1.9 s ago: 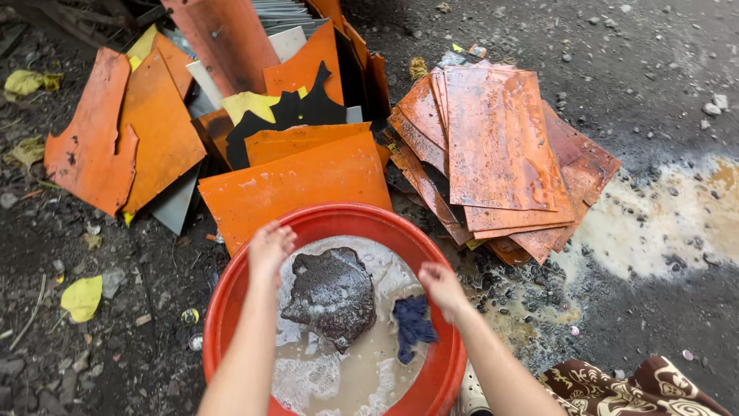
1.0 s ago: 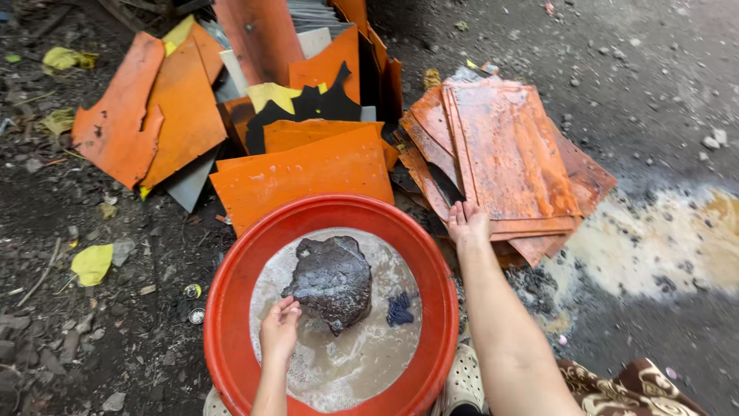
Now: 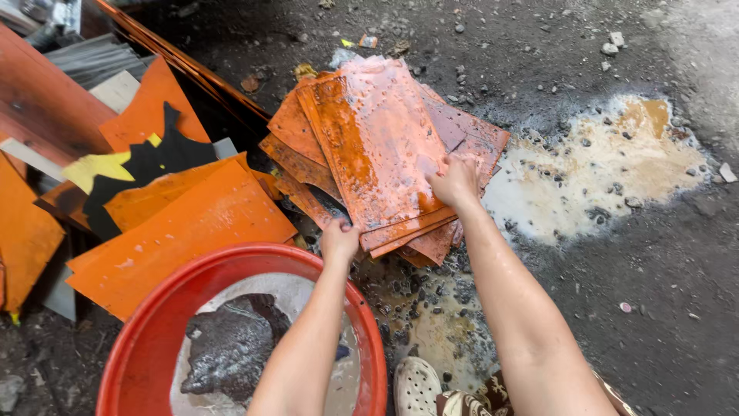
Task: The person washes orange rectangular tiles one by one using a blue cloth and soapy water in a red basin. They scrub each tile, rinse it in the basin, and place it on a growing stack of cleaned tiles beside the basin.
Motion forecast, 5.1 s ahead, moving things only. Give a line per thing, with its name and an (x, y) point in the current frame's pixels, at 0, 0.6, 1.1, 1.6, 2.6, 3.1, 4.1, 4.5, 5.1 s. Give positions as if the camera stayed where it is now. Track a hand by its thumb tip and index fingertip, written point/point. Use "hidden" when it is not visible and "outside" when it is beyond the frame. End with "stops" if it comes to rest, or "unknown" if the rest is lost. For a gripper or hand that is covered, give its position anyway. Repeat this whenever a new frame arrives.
orange rectangular tile: (387, 144) (368, 167) (278, 251) (243, 344) (208, 354) (217, 348) (231, 332) (230, 329) (234, 339)
blue cloth: (342, 350) (342, 350) (342, 350) (356, 344) (250, 349) (261, 290) (256, 316) (241, 326) (336, 330)
left hand: (359, 229)/(344, 223) (340, 237)/(331, 236) (224, 324)/(222, 317) (157, 400)/(160, 392) (286, 384)/(248, 348) (288, 385)/(242, 351) (293, 380)/(245, 345) stops
right hand: (433, 180)/(448, 173) (414, 220)/(430, 209) (344, 298)/(347, 288) (362, 383)/(350, 355) (259, 340)/(245, 314) (274, 306)/(262, 287) (285, 320)/(258, 312) (268, 333)/(250, 320) (361, 323)/(351, 311)

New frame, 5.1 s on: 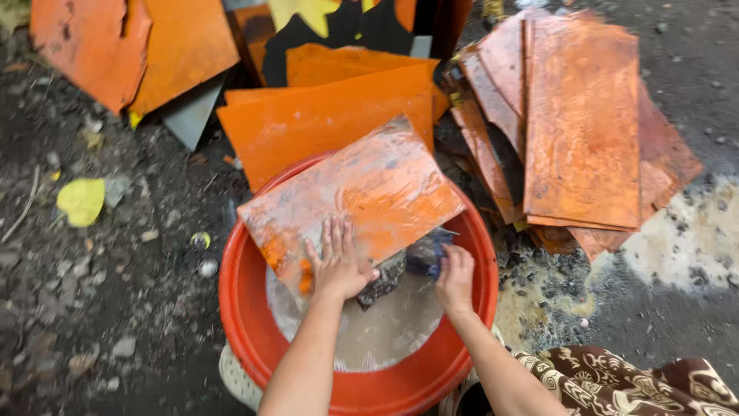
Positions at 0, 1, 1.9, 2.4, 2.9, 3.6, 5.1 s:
blue cloth: (430, 252) (353, 278) (294, 214) (268, 213) (280, 247) (266, 201) (336, 208)
left hand: (378, 272)/(344, 218) (329, 260)/(328, 253) (341, 222)/(321, 200) (309, 216)/(283, 197) (310, 266)/(287, 240) (300, 212)/(269, 191) (367, 222)/(342, 197)
right hand: (445, 258)/(444, 243) (383, 263)/(383, 253) (363, 231)/(365, 200) (363, 227)/(368, 196) (361, 227)/(366, 194) (362, 230)/(367, 197) (368, 231)/(372, 198)

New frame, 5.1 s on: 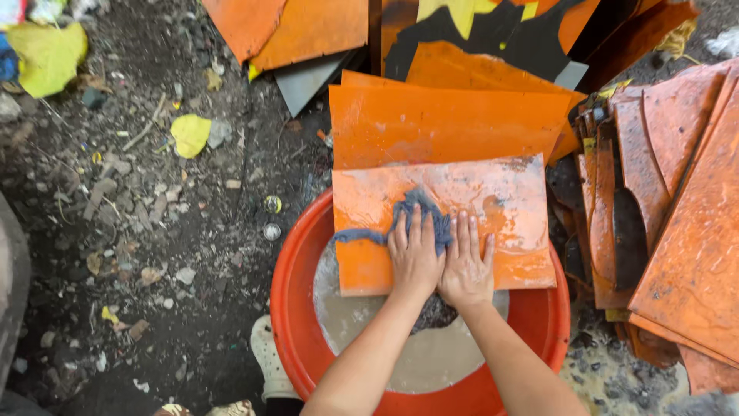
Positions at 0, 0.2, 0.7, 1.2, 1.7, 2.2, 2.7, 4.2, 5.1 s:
orange rectangular tile: (442, 226) (446, 228) (443, 215) (446, 224) (456, 222) (454, 219) (463, 225) (401, 253) (398, 231)
blue cloth: (416, 220) (377, 206) (457, 168) (369, 268) (354, 237) (351, 285) (386, 289) (465, 251) (464, 252)
left hand: (442, 243)/(425, 209) (400, 226)/(384, 193) (473, 195)/(474, 158) (386, 299)/(372, 265) (364, 240)/(336, 231) (361, 295)/(339, 278) (371, 297)/(366, 274) (441, 310)/(409, 233) (448, 306)/(414, 228)
right hand: (441, 253)/(456, 219) (443, 254)/(458, 220) (446, 247)/(458, 219) (445, 246)/(459, 216) (450, 247)/(469, 218) (451, 248)/(470, 221) (390, 313)/(410, 264) (447, 269)/(454, 258) (474, 225)/(482, 226)

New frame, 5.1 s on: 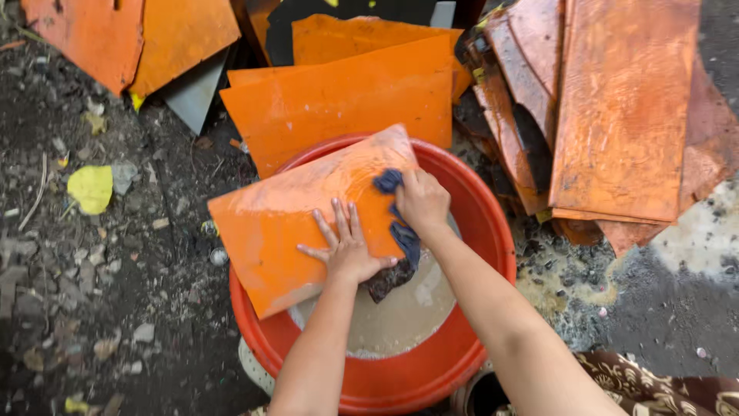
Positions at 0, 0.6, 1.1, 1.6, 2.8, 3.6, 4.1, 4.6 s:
orange rectangular tile: (326, 220) (326, 227) (334, 242) (323, 264) (332, 266) (341, 257) (340, 262) (352, 261)
blue cloth: (400, 220) (446, 237) (430, 306) (405, 266) (409, 182) (334, 200) (420, 229) (342, 209)
left hand: (398, 274)/(347, 213) (396, 268)/(351, 210) (360, 300)/(349, 239) (357, 304)/(373, 271) (371, 301)/(331, 224) (373, 300)/(328, 226) (375, 293)/(332, 217) (380, 282)/(331, 220)
right hand: (401, 192)/(408, 190) (471, 238)/(477, 238) (422, 334)/(416, 324) (415, 277)/(413, 231) (412, 183)/(422, 170) (335, 220)/(337, 207) (417, 238)/(422, 225) (340, 232)/(344, 220)

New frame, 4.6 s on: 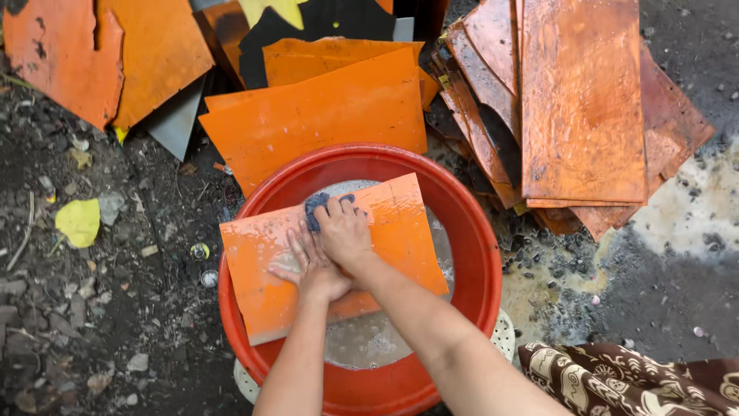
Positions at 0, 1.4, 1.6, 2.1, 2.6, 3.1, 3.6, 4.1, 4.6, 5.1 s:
orange rectangular tile: (334, 258) (323, 252) (330, 252) (354, 248) (341, 232) (352, 230) (339, 232) (335, 220) (328, 224) (325, 228)
blue cloth: (322, 209) (439, 268) (446, 286) (472, 282) (421, 265) (412, 322) (385, 193) (364, 194) (355, 201) (359, 194)
left hand: (366, 278)/(312, 221) (364, 267)/(312, 219) (354, 320)/(340, 266) (339, 286)/(345, 277) (308, 203)/(307, 185) (337, 245)/(311, 203) (368, 295)/(317, 232) (373, 292)/(322, 229) (376, 279)/(312, 228) (374, 279)/(309, 227)
right hand: (322, 232)/(324, 220) (428, 268)/(439, 250) (436, 273)/(434, 264) (498, 265)/(474, 254) (422, 294)/(417, 261) (412, 315)/(404, 305) (371, 213)/(372, 193) (353, 222)/(355, 200) (353, 221)/(354, 203) (346, 224)/(350, 202)

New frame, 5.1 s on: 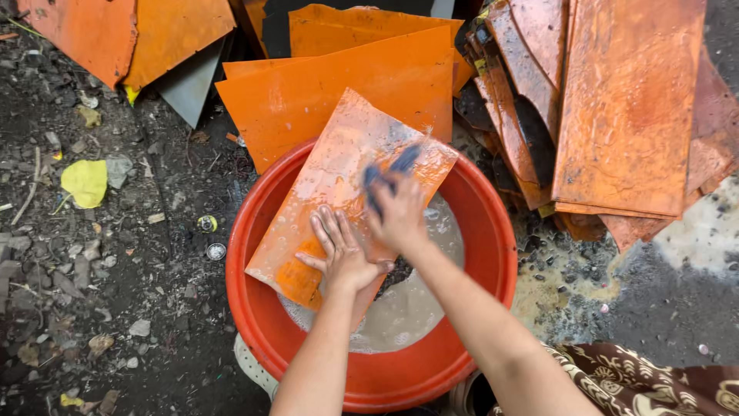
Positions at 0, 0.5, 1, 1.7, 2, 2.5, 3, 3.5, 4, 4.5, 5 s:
orange rectangular tile: (350, 211) (348, 212) (343, 206) (345, 207) (348, 211) (334, 205) (345, 213) (326, 195) (354, 210) (325, 200) (331, 202)
blue cloth: (387, 179) (380, 171) (335, 109) (290, 161) (362, 117) (357, 141) (460, 266) (425, 323) (439, 275) (456, 268) (450, 272)
left hand: (396, 267)/(334, 210) (395, 263)/(331, 209) (390, 266)/(329, 211) (391, 255)/(348, 211) (393, 268)/(333, 213) (393, 260)/(334, 203) (305, 260)/(270, 238) (320, 268)/(315, 266) (370, 267)/(357, 255) (313, 231)/(297, 204) (260, 230)/(224, 225)
right hand: (372, 210)/(378, 187) (368, 180)/(369, 166) (327, 118)/(326, 105) (282, 181)/(280, 171) (362, 122)/(358, 108) (356, 163)/(351, 151) (458, 262)/(457, 250) (432, 327)/(422, 317) (443, 274)/(432, 246) (465, 251)/(466, 241) (443, 307)/(434, 278)

